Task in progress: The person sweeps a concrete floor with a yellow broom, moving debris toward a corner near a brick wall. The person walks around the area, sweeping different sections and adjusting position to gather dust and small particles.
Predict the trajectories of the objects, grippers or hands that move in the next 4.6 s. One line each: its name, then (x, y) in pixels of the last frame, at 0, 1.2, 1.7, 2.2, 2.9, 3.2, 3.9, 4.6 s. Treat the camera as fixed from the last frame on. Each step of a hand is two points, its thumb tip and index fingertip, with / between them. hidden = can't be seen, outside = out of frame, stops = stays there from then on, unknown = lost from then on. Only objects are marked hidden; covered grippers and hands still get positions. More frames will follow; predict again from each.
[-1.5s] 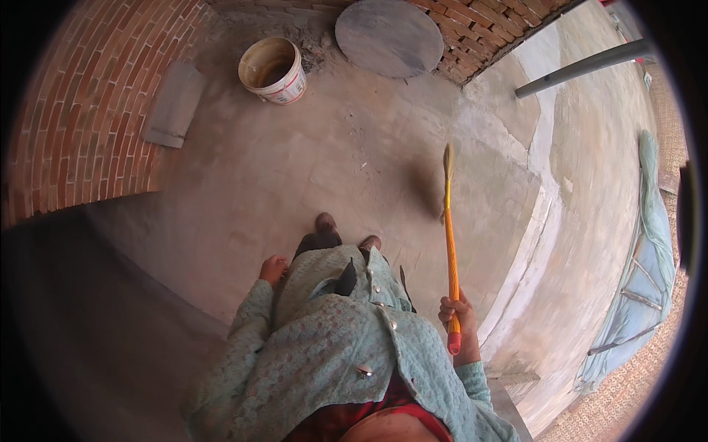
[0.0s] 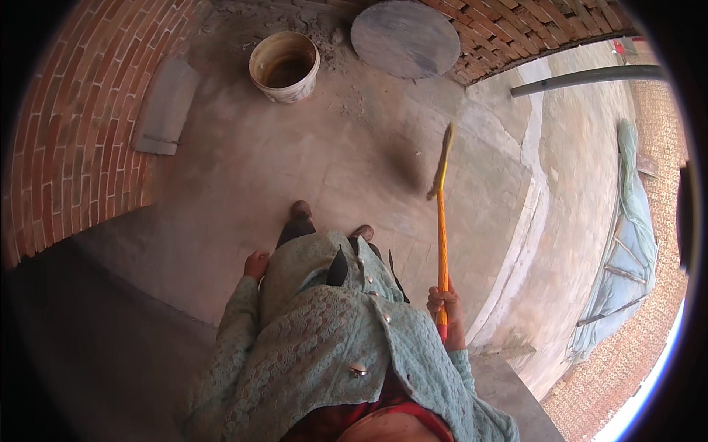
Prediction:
yellow broom with orange handle: (441, 215) (462, 244) (391, 191) (455, 194) (374, 163) (384, 169) (368, 174) (415, 218)
left hand: (268, 256)/(267, 254) (270, 254)/(271, 252) (326, 230)/(328, 222) (423, 249)/(415, 260) (360, 194)/(357, 197) (330, 224)/(331, 226) (343, 212)/(341, 214) (391, 241)/(388, 243)
right hand: (439, 292)/(444, 269) (444, 300)/(453, 284) (390, 256)/(395, 231) (414, 269)/(426, 248) (415, 277)/(411, 267) (406, 281)/(405, 270) (414, 290)/(415, 279) (410, 297)/(411, 289)

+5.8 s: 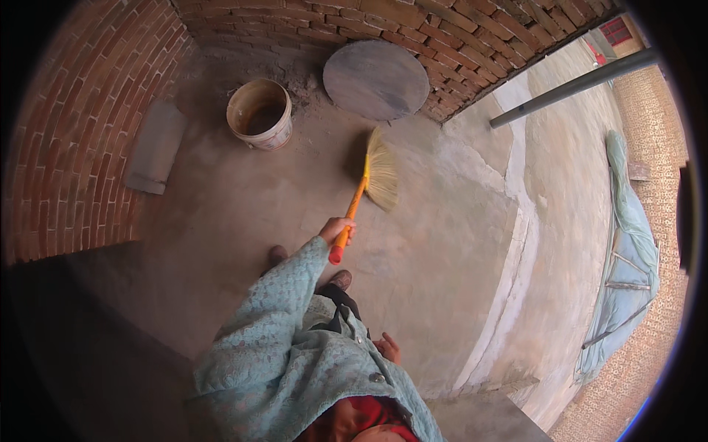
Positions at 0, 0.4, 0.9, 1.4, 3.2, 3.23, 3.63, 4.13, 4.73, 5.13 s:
yellow broom with orange handle: (360, 192) (285, 188) (332, 235) (292, 173) (310, 207) (304, 197) (308, 166) (320, 196) (322, 188) (264, 210)
left hand: (354, 224)/(352, 227) (274, 250)/(271, 250) (289, 284)/(293, 273) (277, 234)/(273, 221) (281, 268)/(279, 266) (279, 264)/(276, 261) (284, 254)/(280, 245) (299, 244)/(296, 239) (265, 257)/(268, 256) (233, 311)/(235, 310)
right hand: (382, 341)/(383, 335) (355, 285)/(353, 280) (311, 253)/(309, 259) (278, 205)/(281, 208) (291, 242)/(292, 244) (288, 237)/(290, 238) (289, 218)/(294, 216) (309, 224)/(311, 225) (312, 218)/(314, 219) (258, 212)/(262, 213)

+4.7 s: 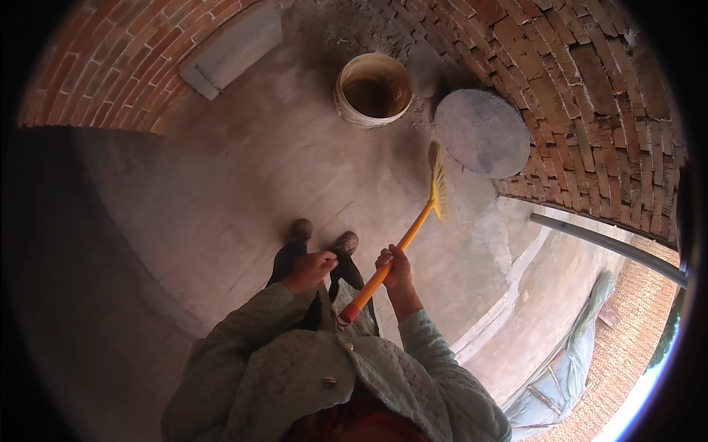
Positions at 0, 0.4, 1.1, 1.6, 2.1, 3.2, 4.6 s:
yellow broom with orange handle: (416, 227) (347, 209) (413, 246) (371, 201) (308, 238) (177, 222) (401, 200)
left hand: (336, 267)/(335, 263) (257, 288)/(256, 284) (264, 294)/(264, 291) (259, 320)/(259, 318) (247, 309)/(249, 306) (240, 347)/(242, 345) (225, 289)/(227, 288)
right hand: (391, 246)/(392, 248) (338, 207)/(343, 212) (416, 263)/(416, 262) (402, 243)/(386, 243) (354, 239)/(347, 244) (194, 216)/(190, 220) (403, 236)/(405, 233)

